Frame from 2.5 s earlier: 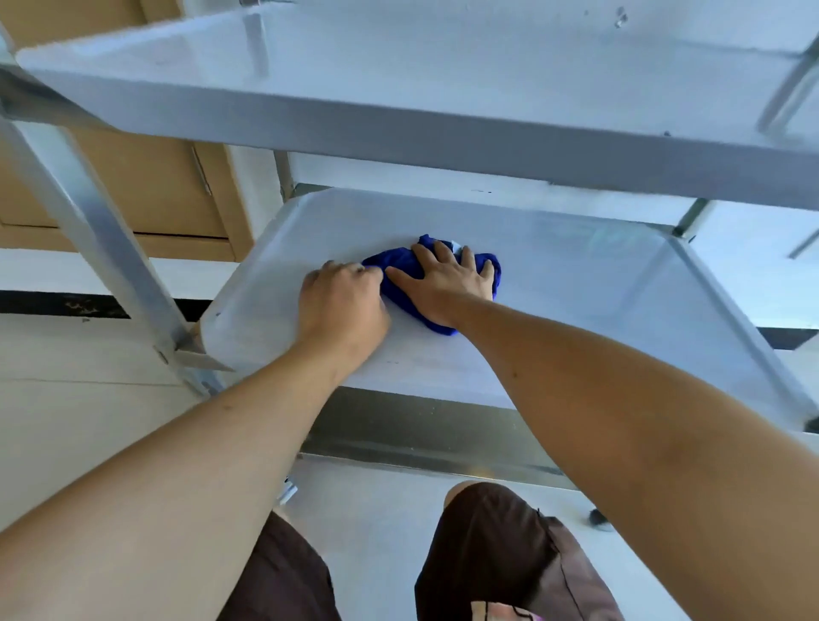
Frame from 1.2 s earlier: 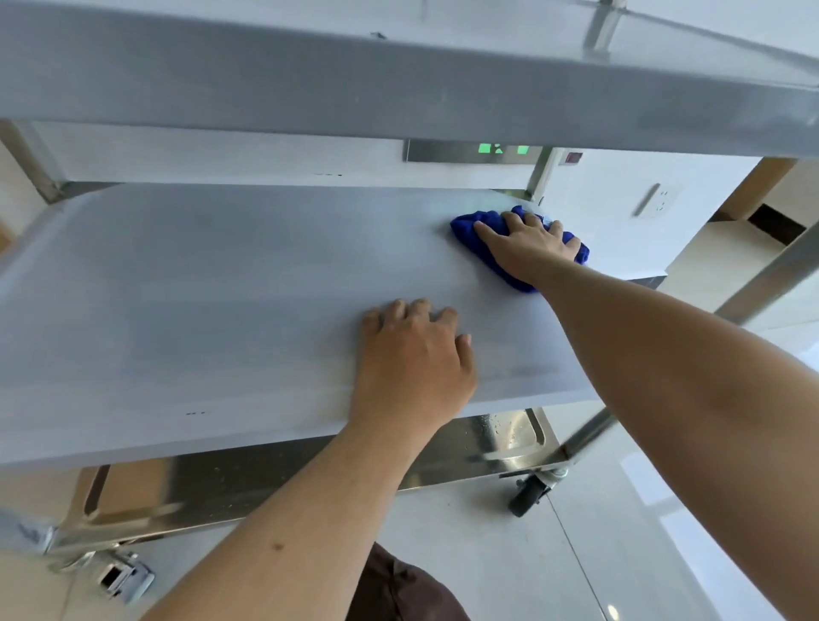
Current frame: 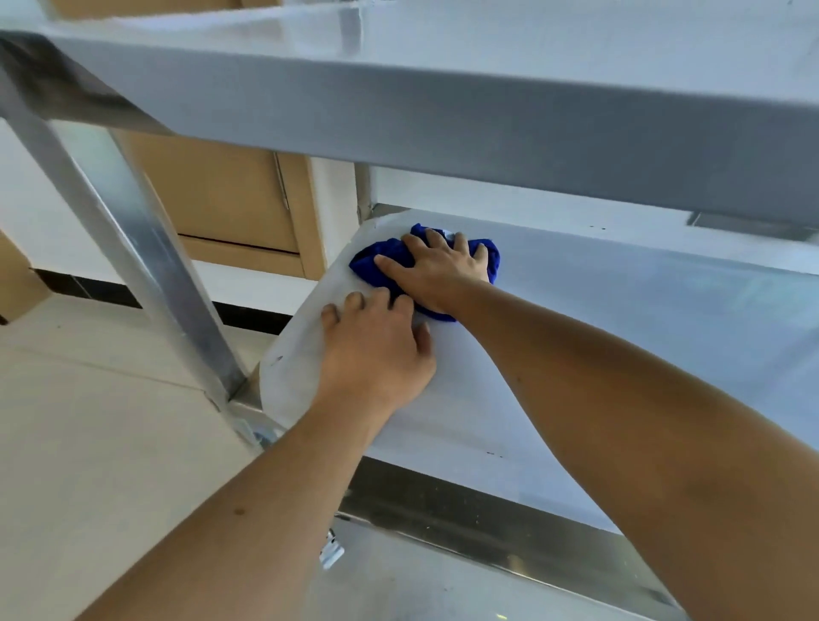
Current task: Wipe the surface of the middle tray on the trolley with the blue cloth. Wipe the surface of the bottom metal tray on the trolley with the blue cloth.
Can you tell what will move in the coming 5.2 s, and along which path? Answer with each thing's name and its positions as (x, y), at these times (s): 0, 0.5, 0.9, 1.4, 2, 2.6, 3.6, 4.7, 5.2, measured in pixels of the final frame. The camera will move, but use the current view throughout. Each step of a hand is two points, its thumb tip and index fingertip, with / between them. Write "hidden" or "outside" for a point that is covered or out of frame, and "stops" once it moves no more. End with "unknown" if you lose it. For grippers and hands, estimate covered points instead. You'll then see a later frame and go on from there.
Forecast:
blue cloth: (425, 269) (402, 241) (504, 259) (755, 307) outside outside (386, 435) (381, 487) (398, 429)
left hand: (418, 321)/(402, 315) (418, 319)/(397, 310) (411, 316)/(398, 316) (792, 441)/(695, 379) (813, 437)/(703, 372) (774, 410)/(710, 357) (248, 415)/(268, 398) (322, 499)/(327, 475) (356, 443)/(341, 411)
right hand: (381, 259)/(407, 243) (366, 226)/(393, 222) (470, 241)/(491, 235) (727, 277)/(742, 279) outside outside (344, 443)/(348, 395) (332, 520)/(349, 464) (360, 433)/(372, 396)

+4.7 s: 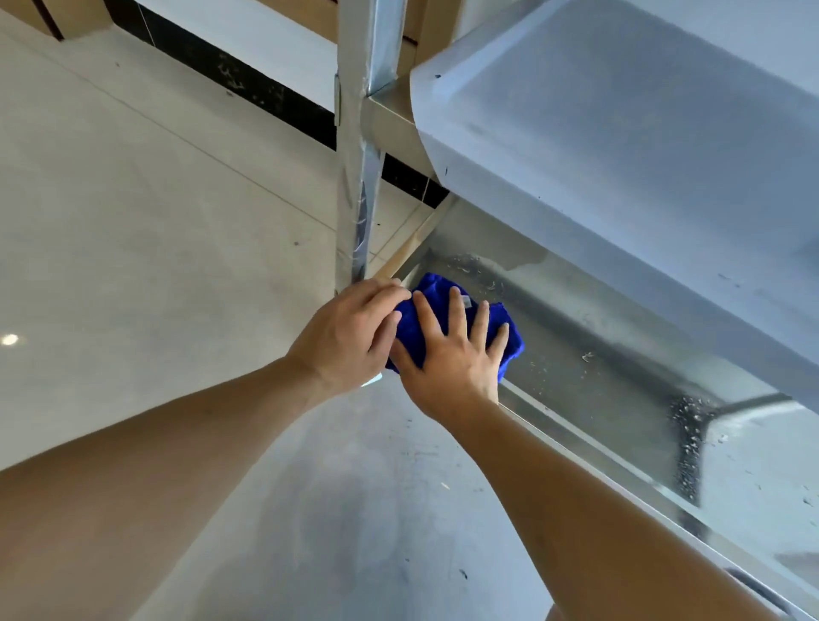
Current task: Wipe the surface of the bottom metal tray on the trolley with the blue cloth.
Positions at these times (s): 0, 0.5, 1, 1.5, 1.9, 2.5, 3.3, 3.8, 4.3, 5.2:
blue cloth: (452, 327) (477, 283) (489, 225) (490, 217) (485, 240) (504, 358) (573, 292) (593, 248) (599, 292) (655, 446)
left hand: (393, 310)/(402, 290) (440, 271)/(429, 236) (452, 292)/(426, 265) (456, 300)/(427, 271) (450, 291)/(431, 261) (446, 288)/(430, 270) (532, 288)/(525, 263) (551, 309)/(553, 286) (555, 309)/(553, 292) (608, 338)/(586, 321)
right hand: (392, 337)/(420, 293) (436, 270)/(456, 240) (468, 197)/(492, 193) (472, 191)/(489, 183) (468, 228)/(481, 220) (473, 345)/(506, 319) (537, 277)/(575, 263) (573, 231)/(598, 231) (575, 273)/(599, 259) (621, 417)/(648, 387)

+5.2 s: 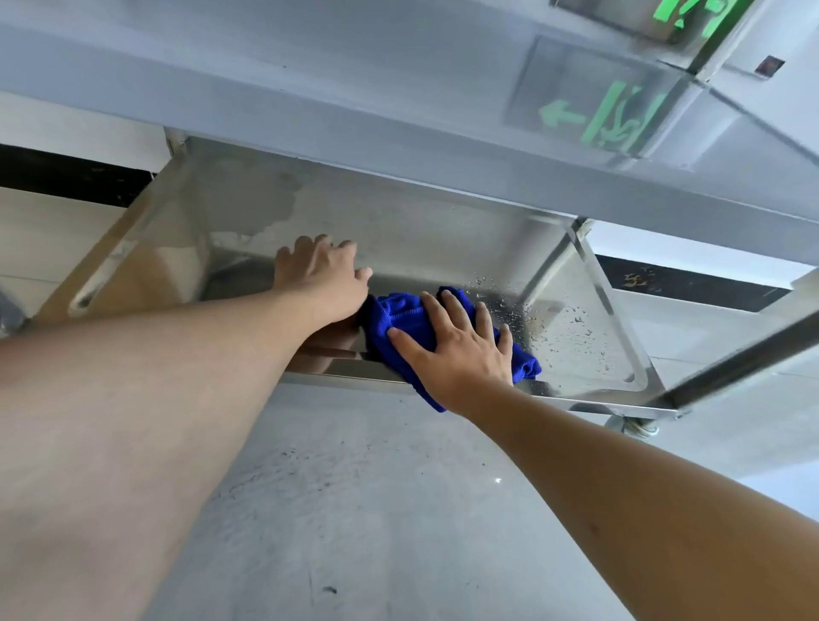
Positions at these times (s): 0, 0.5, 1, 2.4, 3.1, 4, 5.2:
blue cloth: (442, 343) (470, 264) (474, 225) (589, 340) (552, 245) (307, 231) (485, 297)
left hand: (364, 262)/(346, 258) (443, 279)/(411, 262) (462, 288)/(420, 267) (515, 296)/(497, 289) (492, 297)/(473, 277) (200, 289)/(189, 287) (413, 283)/(410, 260)
right hand: (395, 329)/(421, 294) (439, 248)/(459, 234) (452, 211)/(467, 208) (561, 317)/(588, 302) (536, 229)/(552, 231) (254, 212)/(287, 195) (461, 283)/(475, 261)

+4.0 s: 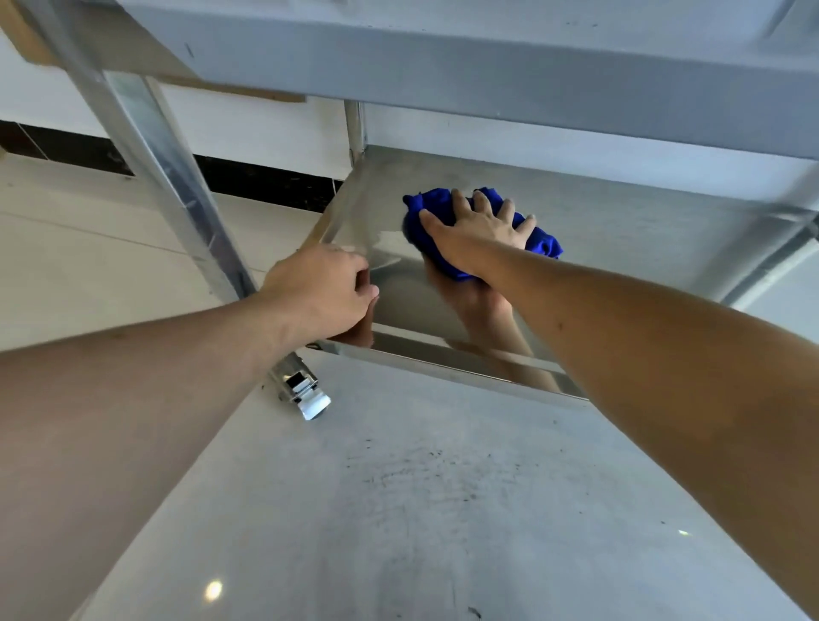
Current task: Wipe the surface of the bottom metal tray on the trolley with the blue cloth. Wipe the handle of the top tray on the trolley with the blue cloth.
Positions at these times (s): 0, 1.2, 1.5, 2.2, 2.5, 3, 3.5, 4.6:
blue cloth: (471, 230) (690, 315) outside (590, 355) (451, 330) (375, 344) (500, 438) hidden
left hand: (379, 283)/(367, 281) (599, 292)/(593, 265) (682, 321)/(669, 298) (516, 263)/(510, 240) (399, 235)/(400, 220) (350, 240)/(351, 225) (343, 401)/(325, 364) unknown
right hand: (425, 211)/(453, 194) (659, 296)/(674, 270) outside (543, 331)/(582, 309) (385, 318)/(429, 289) (375, 375)/(329, 327) (564, 486)/(478, 410) unknown

